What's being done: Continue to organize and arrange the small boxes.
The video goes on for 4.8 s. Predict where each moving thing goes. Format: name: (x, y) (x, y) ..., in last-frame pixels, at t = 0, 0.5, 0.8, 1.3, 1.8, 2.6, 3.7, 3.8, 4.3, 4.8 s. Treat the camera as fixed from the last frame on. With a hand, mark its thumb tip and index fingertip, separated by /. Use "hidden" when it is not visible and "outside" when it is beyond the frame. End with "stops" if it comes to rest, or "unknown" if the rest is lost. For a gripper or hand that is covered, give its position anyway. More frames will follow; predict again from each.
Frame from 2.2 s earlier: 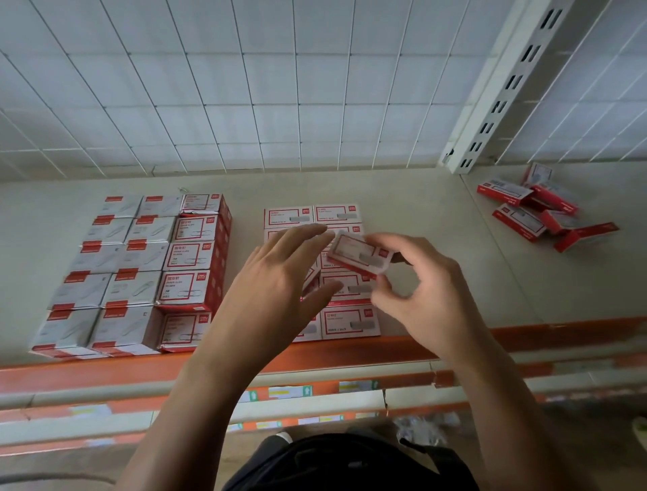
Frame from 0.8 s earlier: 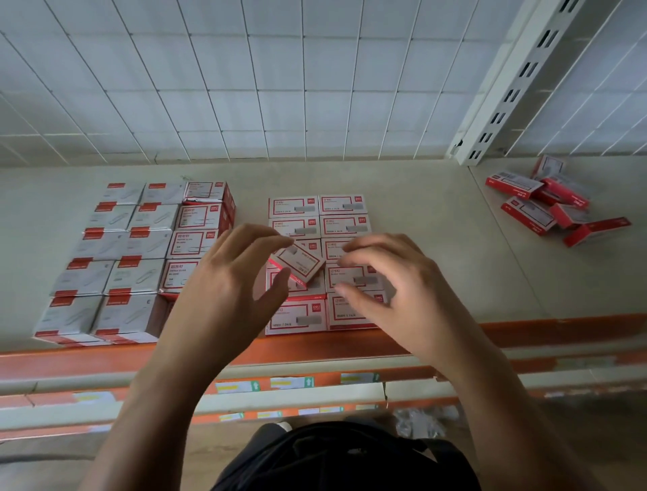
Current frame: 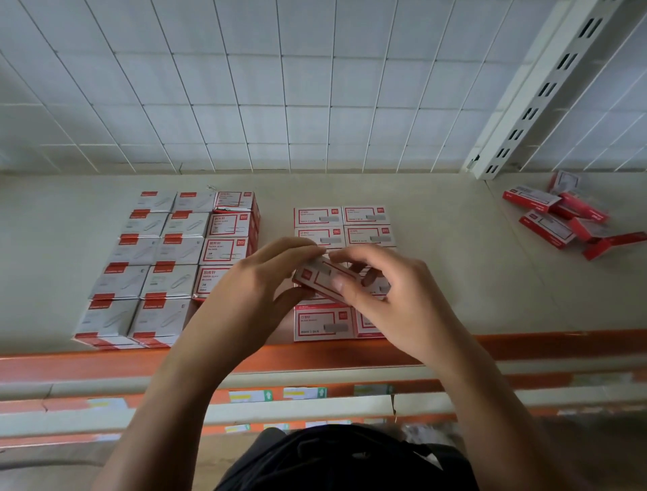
small red and white staple box: (326, 278) (339, 285) (329, 313) (323, 321) stops
small red and white staple box: (615, 244) (615, 244) (615, 244) (615, 244) (615, 244) (615, 244) (615, 244) (615, 244) (609, 246) outside
left hand: (309, 295)/(325, 252) (342, 320)/(331, 272) (313, 339)/(322, 294) (301, 339)/(305, 301) (335, 340)/(333, 303) (340, 301)/(334, 272) (564, 286)/(554, 252) (587, 284)/(575, 251) (607, 255)/(596, 227) (607, 245)/(606, 220)
right hand: (336, 281)/(333, 255) (334, 299)/(347, 251) (338, 333)/(331, 288) (330, 338)/(324, 308) (373, 337)/(368, 288) (378, 289)/(371, 258) (600, 287)/(603, 259) (625, 282)/(630, 252) (622, 251)/(612, 225) outside

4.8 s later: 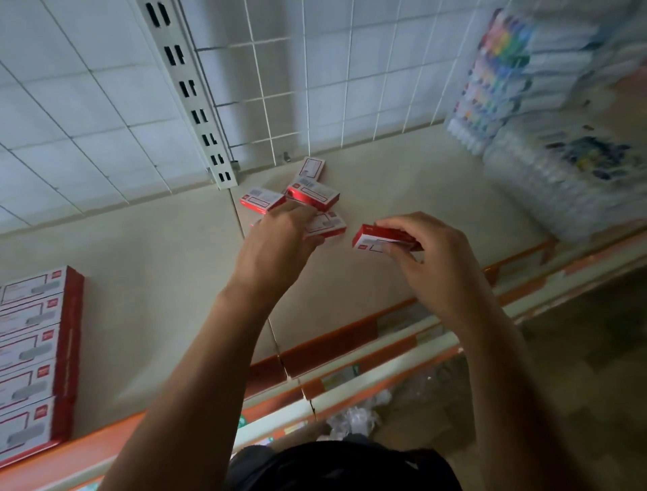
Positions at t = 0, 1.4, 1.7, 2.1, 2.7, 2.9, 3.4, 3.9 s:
small red and white staple box: (385, 239) outside outside outside outside outside (5, 295) outside
small red and white staple box: (325, 225) (62, 352) (79, 350) (79, 350) (79, 350) (79, 350) (70, 349) (60, 354)
left hand: (321, 238)/(319, 210) outside outside outside outside outside outside outside
right hand: (384, 246)/(380, 219) outside outside outside outside (10, 321)/outside (23, 306)/(8, 289) outside

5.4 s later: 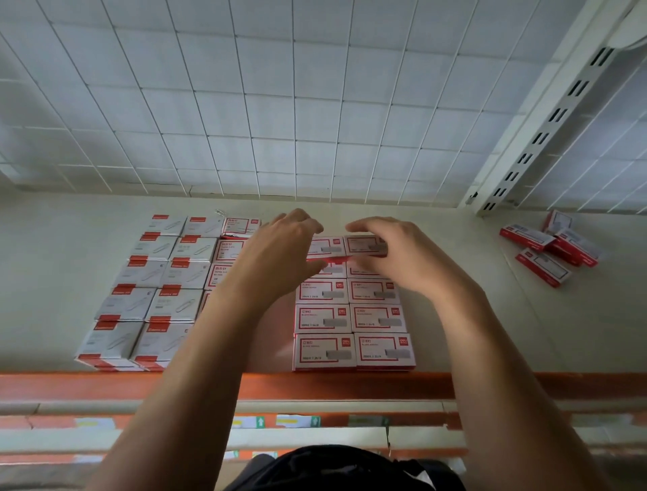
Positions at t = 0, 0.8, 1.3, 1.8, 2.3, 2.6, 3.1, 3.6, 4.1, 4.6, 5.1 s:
small red and white staple box: (577, 246) (577, 246) (577, 246) (577, 246) (591, 246) (578, 246) (634, 265) (504, 256) (378, 284) (389, 275) (376, 279)
small red and white staple box: (527, 236) (527, 236) (527, 236) (527, 236) (527, 236) (527, 236) (529, 238) (418, 276) (331, 298) (336, 308) (336, 308)
left hand: (330, 258)/(323, 219) (335, 248)/(336, 224) (346, 254)/(341, 217) (439, 278)/(439, 248) (551, 280)/(545, 255) (546, 265)/(547, 242) (525, 245)/(542, 229) (427, 294)/(432, 259) (355, 316)/(340, 267) (375, 286)/(368, 259) (353, 294)/(366, 255)
right hand: (350, 256)/(346, 224) (355, 251)/(350, 226) (362, 246)/(365, 213) (466, 268)/(468, 245) (592, 267)/(594, 252) (578, 259)/(581, 238) (632, 281)/(636, 256) (504, 276)/(503, 246) (383, 303)/(372, 270) (400, 289)/(394, 249) (389, 280)/(384, 260)

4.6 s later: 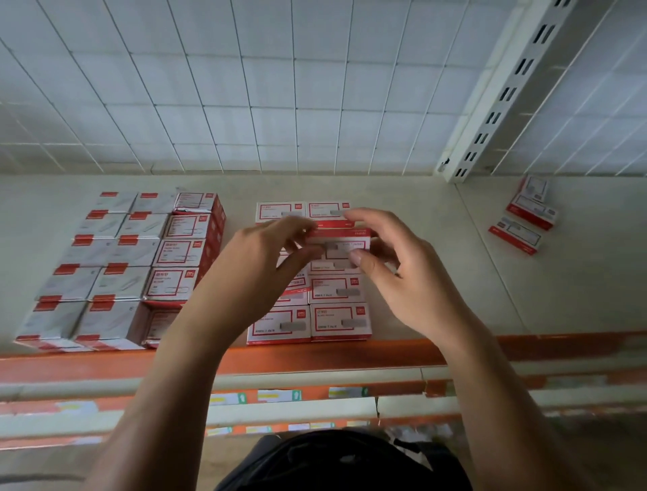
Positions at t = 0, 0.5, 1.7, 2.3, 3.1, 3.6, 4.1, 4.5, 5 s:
small red and white staple box: (337, 241) (324, 247) (329, 226) (326, 234) stops
small red and white staple box: (293, 280) (293, 280) (293, 280) (280, 275) (289, 258) (285, 260) (300, 251) (286, 247) (278, 235)
left hand: (324, 253)/(320, 227) (307, 264)/(318, 223) (308, 245)/(304, 209) (295, 272)/(287, 243) (290, 289)/(288, 234) (281, 283)/(281, 231) (311, 290)/(296, 241) (274, 277)/(279, 232) (263, 255)/(258, 207)
right hand: (353, 257)/(345, 215) (342, 248)/(338, 228) (343, 243)/(342, 220) (337, 243)/(335, 219) (316, 260)/(304, 238) (306, 266)/(305, 246) (303, 262)/(309, 222) (304, 265)/(295, 231) (296, 244)/(289, 225)

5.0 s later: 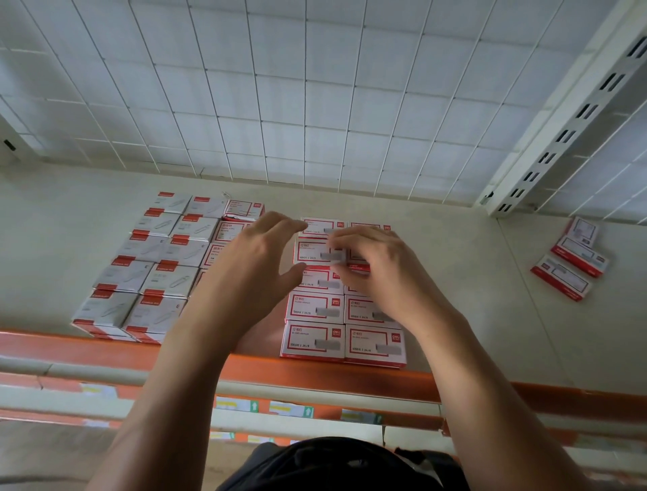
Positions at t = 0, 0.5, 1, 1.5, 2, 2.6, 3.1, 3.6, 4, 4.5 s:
small red and white staple box: (561, 277) (561, 277) (561, 277) (561, 277) (578, 278) (558, 286) (457, 274) (324, 303) (330, 309) (343, 311)
small red and white staple box: (580, 256) (580, 256) (580, 256) (580, 256) (580, 256) (587, 255) (502, 244) (377, 276) (380, 280) (376, 281)
left hand: (305, 269)/(306, 222) (338, 265)/(346, 221) (335, 261)/(345, 232) (381, 269)/(380, 223) (566, 295)/(569, 262) (564, 291)/(568, 271) (460, 287)/(464, 252) (326, 321)/(332, 280) (349, 327)/(347, 275) (359, 300)/(362, 261)
right hand: (336, 262)/(332, 243) (363, 264)/(364, 221) (366, 265)/(361, 231) (399, 254)/(398, 223) (588, 286)/(591, 262) (585, 272)/(589, 255) (511, 266)/(513, 237) (389, 294)/(386, 263) (392, 301)/(388, 265) (387, 301)/(386, 269)

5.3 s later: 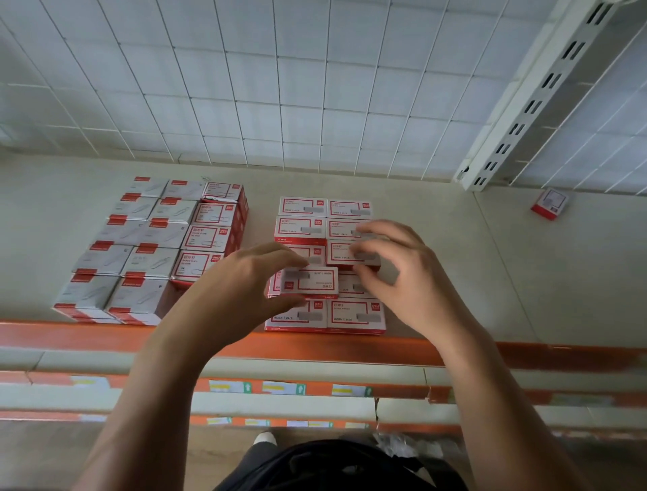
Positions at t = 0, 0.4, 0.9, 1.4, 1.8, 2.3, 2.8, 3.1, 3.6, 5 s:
small red and white staple box: (306, 281) (305, 270) (300, 264) (304, 252) (323, 253) (304, 258) (299, 248) (298, 253) (299, 250) (337, 246)
small red and white staple box: (353, 253) hidden hidden hidden hidden hidden hidden hidden (350, 252) (369, 251)
left hand: (308, 299)/(312, 259) (295, 275)/(301, 249) (300, 281)/(292, 256) (307, 286)/(297, 247) (300, 281)/(308, 245) (296, 285)/(296, 242) (279, 265)/(269, 227) (278, 267)/(275, 238) (294, 264)/(297, 238) (544, 258)/(542, 230)
right hand: (360, 263)/(356, 246) (324, 287)/(316, 256) (324, 273)/(321, 255) (321, 264)/(337, 237) (323, 263)/(327, 213) (317, 263)/(316, 239) (308, 265)/(308, 240) (306, 268)/(307, 249) (349, 269)/(344, 237) (572, 239)/(568, 218)

